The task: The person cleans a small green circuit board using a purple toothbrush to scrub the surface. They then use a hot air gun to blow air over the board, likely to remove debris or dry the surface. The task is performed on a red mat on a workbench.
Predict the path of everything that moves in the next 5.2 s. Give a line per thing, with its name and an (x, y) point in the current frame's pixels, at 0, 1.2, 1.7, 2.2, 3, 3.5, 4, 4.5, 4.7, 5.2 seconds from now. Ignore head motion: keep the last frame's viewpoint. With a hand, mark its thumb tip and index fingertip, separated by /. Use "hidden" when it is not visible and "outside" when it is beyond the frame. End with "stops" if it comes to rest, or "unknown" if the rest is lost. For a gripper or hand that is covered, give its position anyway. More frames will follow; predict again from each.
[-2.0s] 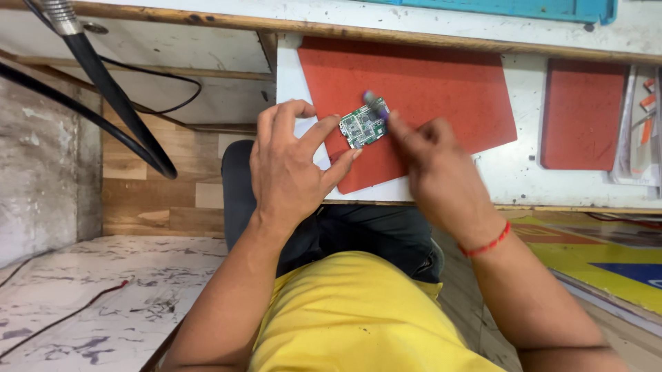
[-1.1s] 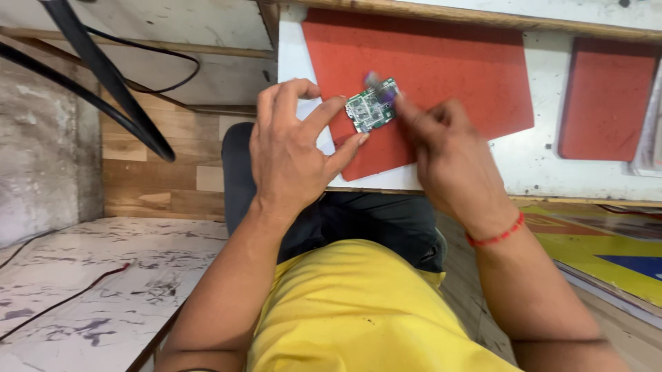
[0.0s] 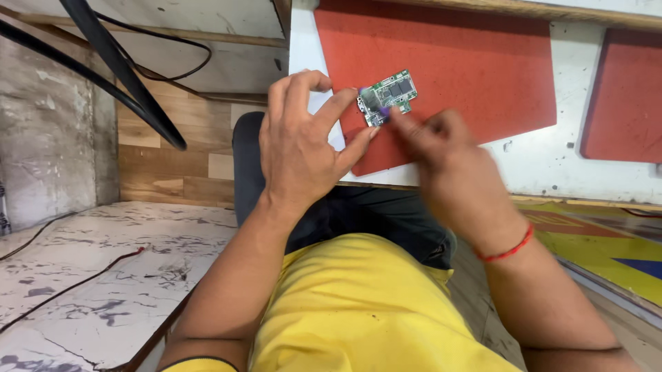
small green circuit board: (387, 97) (381, 99) (384, 105) (400, 100) (403, 96) (403, 96) (403, 96) (403, 96) (403, 96) (357, 93)
purple toothbrush: (386, 112) (400, 91) (416, 91) (375, 102) (382, 111) (514, 103) (496, 136) (479, 167) stops
black hot air gun: hidden hidden hidden hidden outside outside (337, 120) (289, 161) (252, 113) (253, 110)
left hand: (369, 131)/(353, 97) (368, 132)/(350, 99) (370, 135)/(351, 99) (374, 139)/(349, 94) (380, 127)/(364, 94) outside (323, 147)/(284, 99) (333, 150)/(321, 106) (285, 83)/(296, 79) (294, 88)/(304, 92)
right hand: (421, 154)/(394, 115) (436, 144)/(408, 98) (437, 132)/(421, 90) (423, 153)/(391, 112) (396, 135)/(399, 99) (504, 113)/(518, 76) (410, 106)/(430, 21) (341, 155)/(354, 108) (384, 105)/(386, 39) (390, 110)/(372, 79)

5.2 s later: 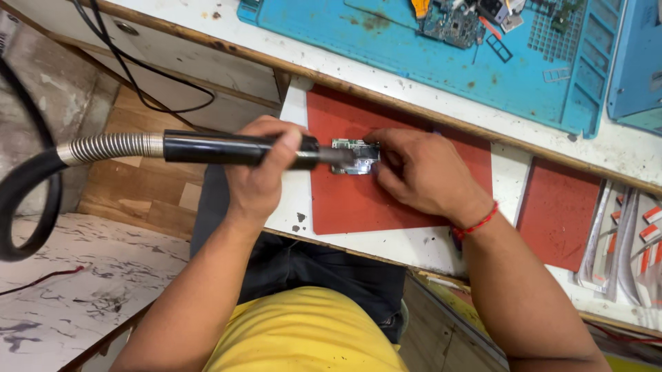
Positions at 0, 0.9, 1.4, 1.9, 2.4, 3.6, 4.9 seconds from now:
small green circuit board: (355, 156) (355, 155) (366, 165) (355, 142) (350, 129) (346, 145) (353, 151)
left hand: (295, 133)/(304, 137) (293, 141)/(298, 141) (286, 121)/(285, 121) (295, 133)/(296, 132) (308, 132)/(305, 125) (294, 127)/(292, 119) (295, 137)/(293, 127)
right hand: (380, 167)/(368, 137) (373, 158)/(368, 128) (375, 164)/(375, 135) (371, 159)/(368, 129) (375, 153)/(370, 121) (376, 158)/(370, 127) (375, 159)/(370, 132)

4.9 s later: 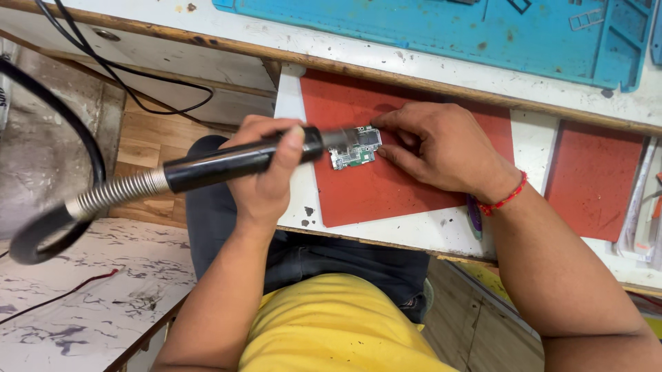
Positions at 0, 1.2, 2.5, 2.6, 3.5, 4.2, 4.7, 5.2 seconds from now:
black hot air gun: (257, 156) (265, 155) (263, 174) (275, 187) (272, 183) (265, 180) (260, 174) (263, 181)
left hand: (298, 138)/(296, 127) (310, 140)/(308, 133) (309, 155)/(298, 138) (327, 179)/(319, 155) (321, 173)/(316, 154) (313, 162)/(307, 149) (305, 150)/(295, 138) (308, 169)/(304, 149)

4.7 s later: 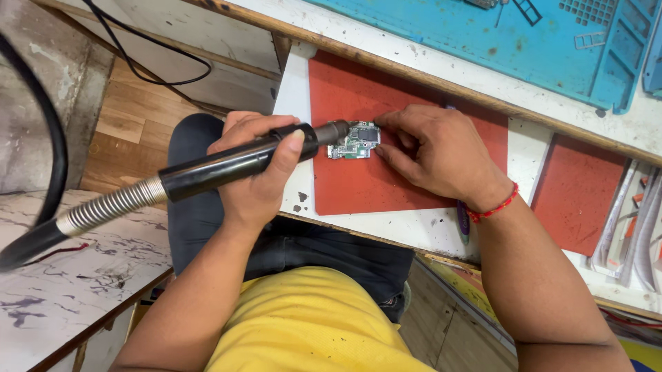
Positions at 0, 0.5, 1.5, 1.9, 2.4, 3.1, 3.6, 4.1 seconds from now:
black hot air gun: (251, 158) (254, 166) (252, 171) (263, 173) (258, 168) (263, 170) (258, 165) (267, 168)
left hand: (303, 138)/(292, 123) (305, 158)/(301, 136) (303, 153)/(299, 138) (318, 169)/(310, 142) (311, 156)/(306, 145) (318, 164)/(312, 148) (310, 155)/(305, 137) (320, 163)/(312, 138)

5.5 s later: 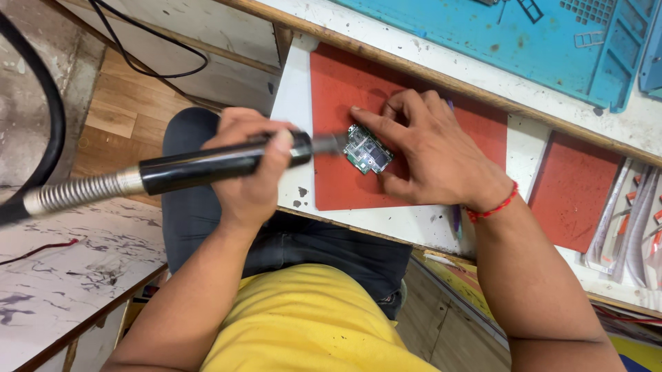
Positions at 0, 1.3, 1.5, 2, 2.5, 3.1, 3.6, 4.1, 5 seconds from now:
small green circuit board: (367, 150) (361, 136) (361, 136) (358, 136) (363, 126) (362, 138) (356, 138) (356, 136) (365, 133)
black hot air gun: (240, 159) (249, 157) (246, 154) (247, 161) (261, 169) (256, 155) (257, 160) (263, 167) (247, 156)
left hand: (288, 141)/(288, 133) (299, 140)/(295, 126) (299, 141)/(296, 125) (299, 149)/(296, 131) (313, 164)/(308, 138) (310, 140)/(302, 123) (309, 150)/(306, 130) (319, 163)/(315, 134) (299, 142)/(297, 126)
right hand: (380, 180)/(357, 111) (383, 167)/(370, 101) (374, 173)/(371, 93) (362, 171)/(363, 103) (388, 145)/(384, 110) (391, 143)/(381, 111) (386, 145)/(383, 111) (386, 146)/(379, 114) (396, 142)/(389, 114)

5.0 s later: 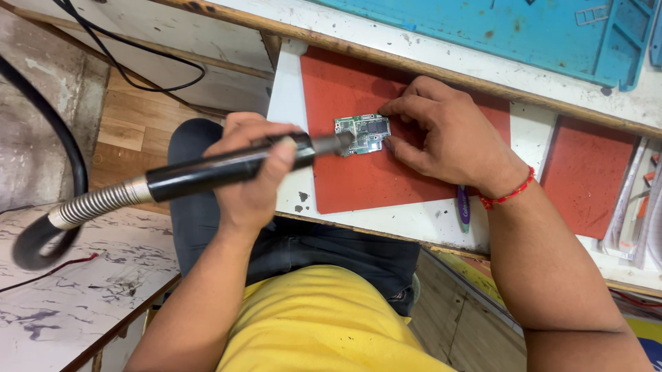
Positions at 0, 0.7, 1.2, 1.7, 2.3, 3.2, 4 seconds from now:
black hot air gun: (246, 163) (237, 160) (242, 162) (245, 163) (263, 171) (243, 151) (259, 167)
left hand: (296, 147)/(293, 131) (281, 140)/(278, 126) (293, 145)/(287, 129) (294, 148)/(291, 131) (315, 160)/(306, 136) (282, 131)/(281, 117) (308, 157)/(304, 135)
right hand: (393, 140)/(385, 113) (398, 139)/(391, 112) (398, 136)/(391, 111) (395, 140)/(388, 113) (388, 144)/(378, 117) (385, 145)/(376, 120) (380, 146)/(378, 118)

